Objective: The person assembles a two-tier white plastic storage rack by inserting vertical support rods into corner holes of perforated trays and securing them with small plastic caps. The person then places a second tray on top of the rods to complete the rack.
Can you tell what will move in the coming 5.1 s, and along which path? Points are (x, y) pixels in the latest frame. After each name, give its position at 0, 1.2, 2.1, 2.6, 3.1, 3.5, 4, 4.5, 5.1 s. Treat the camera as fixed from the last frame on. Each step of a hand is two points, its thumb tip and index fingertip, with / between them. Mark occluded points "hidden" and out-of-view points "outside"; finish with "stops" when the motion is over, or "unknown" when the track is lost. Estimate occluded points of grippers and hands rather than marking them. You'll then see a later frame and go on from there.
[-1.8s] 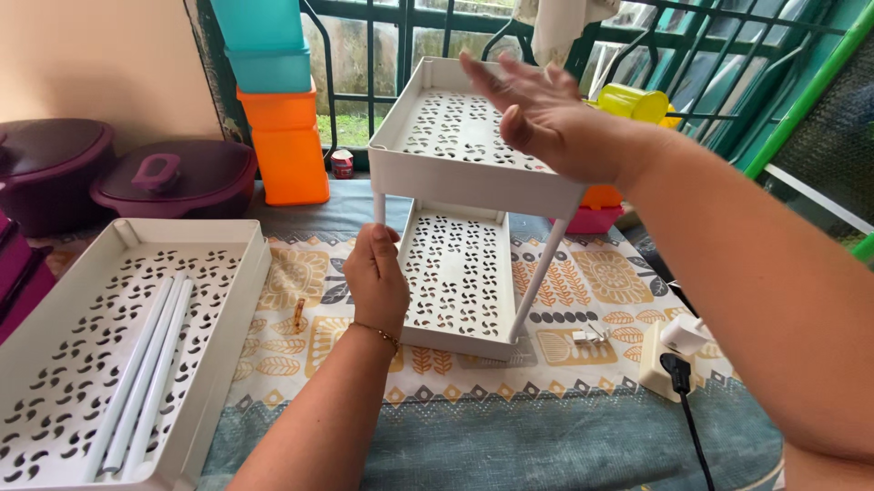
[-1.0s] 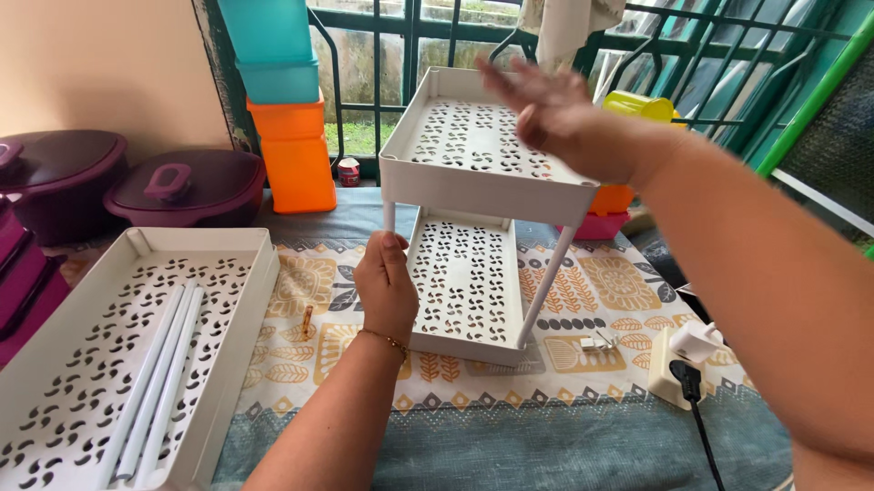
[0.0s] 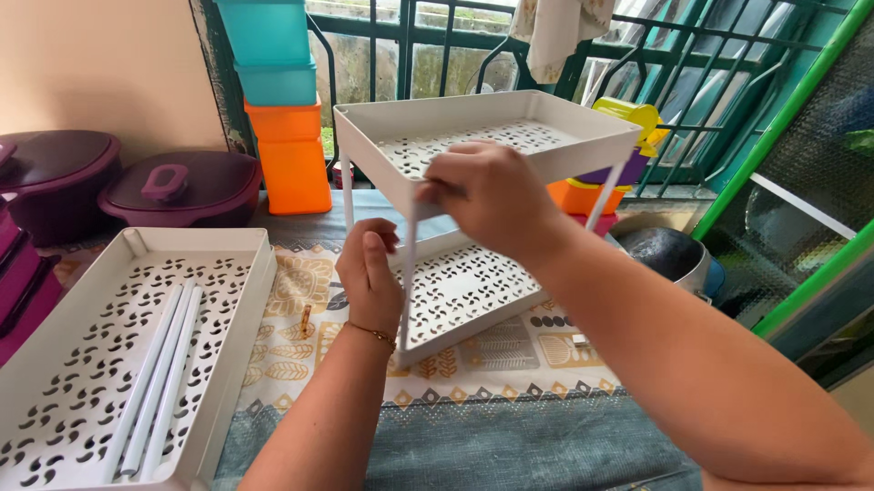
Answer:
small white plastic hook: hidden hidden hidden hidden (580, 342) (560, 361) (492, 357) (507, 351) (513, 305)
left hand: (371, 229)/(393, 230) (359, 218)/(364, 225) (338, 219)/(347, 229) (342, 217)/(351, 230) (338, 215)/(348, 226) (437, 271)/(434, 259) (487, 373)/(490, 341) (480, 367)/(493, 344) (507, 308)/(514, 303)
right hand: (423, 189)/(437, 185) (519, 71)/(499, 52) (595, 117)/(571, 90) (677, 225)/(673, 224) (591, 350)/(582, 337) (570, 359)/(559, 354) (496, 363)/(493, 350) (520, 357)/(508, 333) (514, 314)/(511, 296)

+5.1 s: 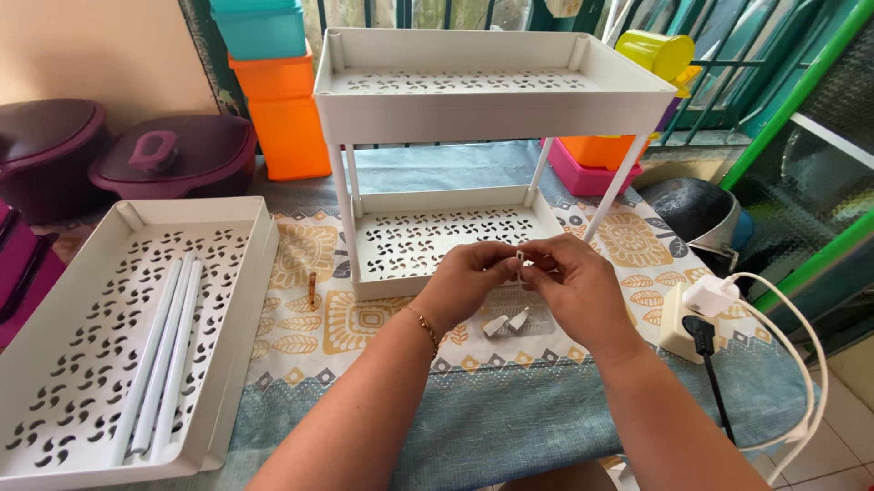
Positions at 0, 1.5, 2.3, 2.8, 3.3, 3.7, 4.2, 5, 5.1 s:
small white plastic hook: (523, 261) (606, 105) stops
small white plastic hook: (518, 319) (518, 319) (518, 319) (518, 319) (581, 175) (550, 96) (532, 106) stops
left hand: (517, 263)/(523, 258) (474, 277)/(486, 269) stops
right hand: (524, 270)/(520, 250) (610, 92)/(612, 81) (554, 268)/(538, 252) (529, 321)/(519, 312) (583, 179)/(573, 166) (563, 80)/(552, 69) (546, 85)/(532, 86) (522, 197)/(522, 194) (501, 275)/(496, 272)

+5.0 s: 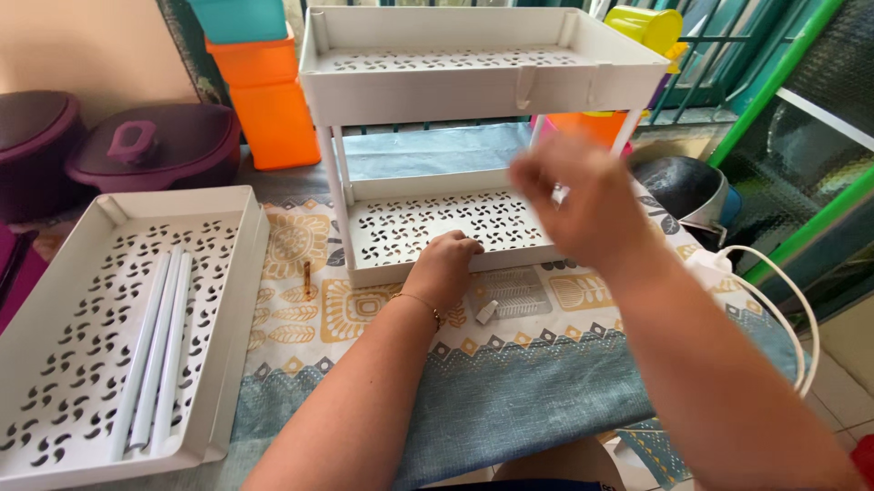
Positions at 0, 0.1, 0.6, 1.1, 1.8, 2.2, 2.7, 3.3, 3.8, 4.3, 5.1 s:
small white plastic hook: (486, 312) (486, 312) (475, 310) (446, 107) (402, 85) stops
left hand: (464, 261)/(481, 250) (465, 262)/(481, 251) (465, 260)/(482, 249) (463, 261)/(482, 251) (462, 262)/(480, 249) (460, 260)/(480, 249) (418, 190)/(396, 178) (322, 172)/(338, 182) (316, 169)/(336, 192) (323, 175)/(342, 194) (290, 173)/(335, 192)
right hand: (517, 179)/(517, 175) (498, 260)/(492, 257) (499, 322)/(478, 318) (446, 120)/(439, 109) (407, 52)/(398, 50) (401, 67)/(397, 53) (638, 127)/(662, 109) (597, 176)/(591, 178) (594, 174)/(589, 185) (616, 174)/(590, 186) (652, 167)/(592, 183)

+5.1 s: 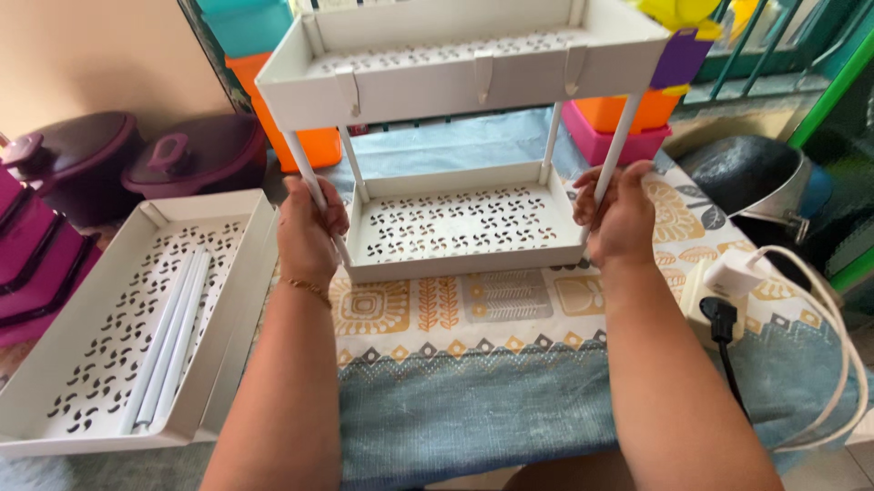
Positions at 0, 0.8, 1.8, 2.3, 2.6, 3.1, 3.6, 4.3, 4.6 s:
two-tier white plastic rack: (462, 136) (470, 132) (435, 153) (440, 151) (429, 143) (464, 140) (463, 144) (469, 146) (475, 148)
left hand: (277, 176)/(325, 192) (294, 179)/(330, 154) (302, 181)/(312, 178) (303, 182)/(311, 175) (303, 180)/(287, 163) (442, 223)/(433, 211) (439, 217)/(428, 225) (440, 218)/(425, 230) (441, 222)/(428, 233)
right hand: (659, 157)/(596, 176) (638, 157)/(597, 136) (539, 42)/(548, 23) (596, 68)/(562, 27) (573, 122)/(574, 92) (382, 117)/(411, 111) (538, 35)/outside outside (541, 39)/outside

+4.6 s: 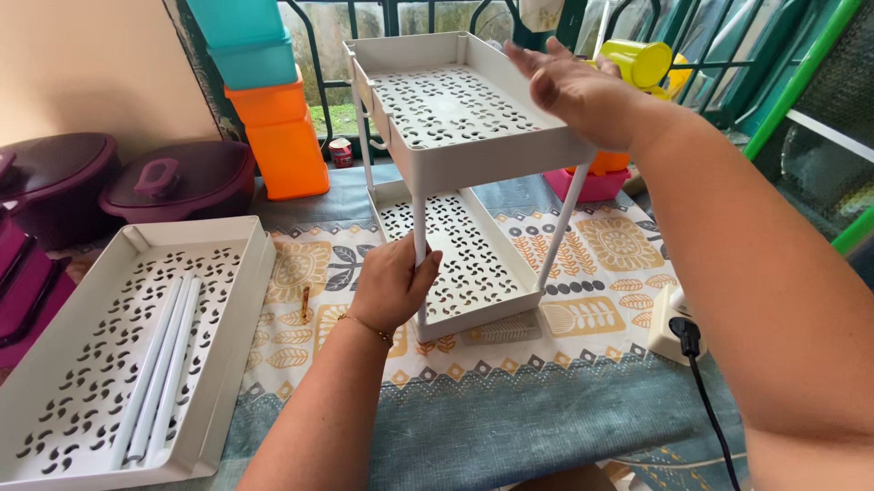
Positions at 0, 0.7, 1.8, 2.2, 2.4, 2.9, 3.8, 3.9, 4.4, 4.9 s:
two-tier white plastic rack: (471, 183) (430, 184) (456, 194) (452, 194) (455, 196) (457, 197) (455, 187) (468, 185) (439, 178) (394, 192)
left hand: (436, 250)/(423, 260) (344, 218)/(341, 224) (326, 224)/(317, 212) (327, 223)/(319, 211) (329, 222)/(319, 209) (331, 224)/(321, 213) (306, 208)/(337, 215) (315, 205)/(346, 218) (370, 224)/(385, 242) (427, 247)/(425, 239)
right hand: (532, 90)/(510, 51) (485, 202)/(492, 166) (387, 163)/(402, 81) (595, 112)/(595, 72) (648, 53)/(633, 23) (602, 56)/outside (618, 110)/(631, 85) (582, 178)/(584, 178) (399, 330)/(389, 292) (434, 320)/(435, 316)

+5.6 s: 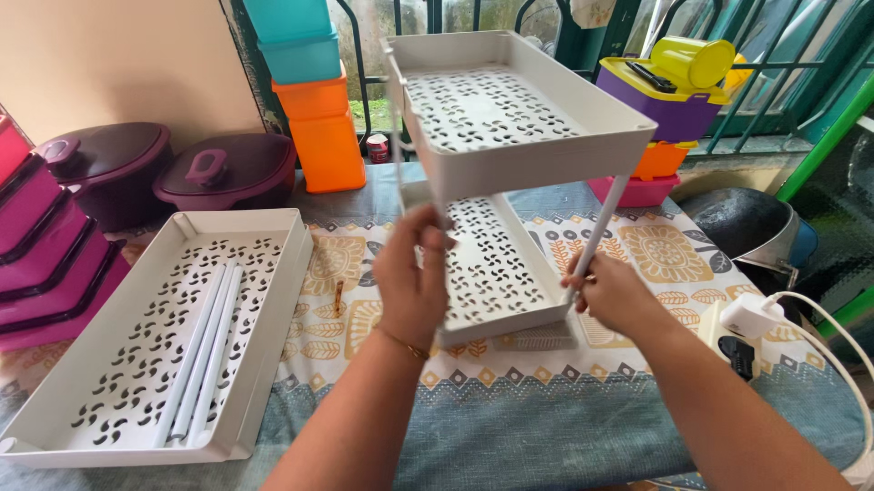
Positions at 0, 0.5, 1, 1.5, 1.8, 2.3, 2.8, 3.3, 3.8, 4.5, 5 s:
two-tier white plastic rack: (505, 188) (474, 184) (465, 178) (487, 139) (477, 122) (465, 111) (463, 110) (455, 113) stops
white perforated tray: (178, 333) (178, 333) (178, 333) (178, 333) (178, 333) (178, 333) (178, 333) (178, 333) (178, 333) (180, 332) (378, 273)
bunch of white support rods: (201, 355) (201, 355) (201, 355) (201, 355) (201, 355) (201, 355) (201, 355) (201, 355) (201, 355) (201, 355) (346, 266)
left hand: (439, 229)/(444, 206) (388, 233)/(387, 233) (366, 225)/(305, 207) (407, 253)/(365, 214) (411, 265)/(377, 227) (410, 266)/(382, 234) (410, 266)/(382, 233) (411, 262)/(387, 229) (320, 236)/(304, 230) (287, 255)/(288, 252) (468, 295)/(471, 297)
right hand: (572, 278)/(568, 278) (625, 252)/(617, 248) (499, 308)/(496, 299) (514, 240)/(512, 242) (504, 214)/(501, 218) (490, 194)/(489, 199) (490, 192)/(489, 196) (465, 263)/(469, 240) (458, 300)/(467, 288) (462, 291)/(470, 284) (553, 217)/(558, 219)

